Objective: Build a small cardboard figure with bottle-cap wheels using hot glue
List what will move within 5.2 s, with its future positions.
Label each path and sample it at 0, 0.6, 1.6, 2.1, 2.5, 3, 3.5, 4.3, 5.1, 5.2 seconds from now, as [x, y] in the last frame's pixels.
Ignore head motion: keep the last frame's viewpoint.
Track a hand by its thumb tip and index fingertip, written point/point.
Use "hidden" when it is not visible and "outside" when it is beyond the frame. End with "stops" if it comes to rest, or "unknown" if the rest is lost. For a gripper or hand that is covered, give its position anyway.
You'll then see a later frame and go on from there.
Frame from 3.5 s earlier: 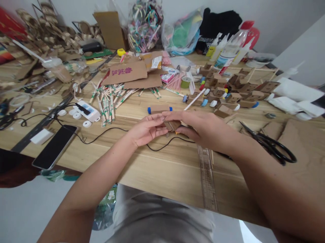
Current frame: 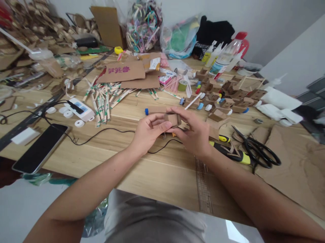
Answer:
small folded cardboard piece: [174, 120] [174, 121] [168, 118] [167, 116] [168, 119] [167, 123] [166, 122] [166, 123] [166, 119] [166, 119]
left hand: [177, 122]/[170, 118] [175, 122]/[170, 122] [172, 121]/[163, 116] [170, 119]/[162, 113] [172, 120]/[169, 110] [170, 114]/[167, 113] [171, 117]/[169, 115] [171, 117]/[168, 115] [167, 112]/[166, 111] [167, 113]/[166, 111]
right hand: [163, 129]/[164, 108] [162, 129]/[165, 112] [167, 123]/[162, 111] [171, 121]/[165, 107] [170, 123]/[163, 117] [168, 126]/[162, 120] [168, 122]/[161, 125] [167, 125]/[167, 129] [165, 124]/[171, 121] [165, 123]/[171, 122]

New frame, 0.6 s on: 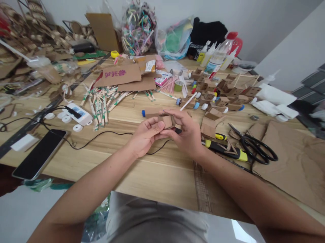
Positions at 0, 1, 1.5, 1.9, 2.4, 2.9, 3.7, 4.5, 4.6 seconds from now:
small folded cardboard piece: [169, 122] [163, 119] [162, 117] [163, 120] [162, 124] [161, 123] [161, 124] [161, 120] [161, 120]
left hand: [168, 123]/[165, 123] [166, 122]/[159, 118] [164, 120]/[158, 115] [166, 121]/[164, 111] [163, 116]/[162, 115] [165, 118]/[164, 116] [165, 118]/[164, 116] [161, 114]/[161, 112] [161, 114]/[161, 112]
right hand: [158, 130]/[160, 113] [162, 124]/[157, 112] [166, 122]/[159, 108] [165, 124]/[158, 119] [163, 126]/[158, 121] [164, 123]/[157, 126] [162, 126]/[163, 130] [160, 125]/[166, 122] [161, 124]/[165, 123]

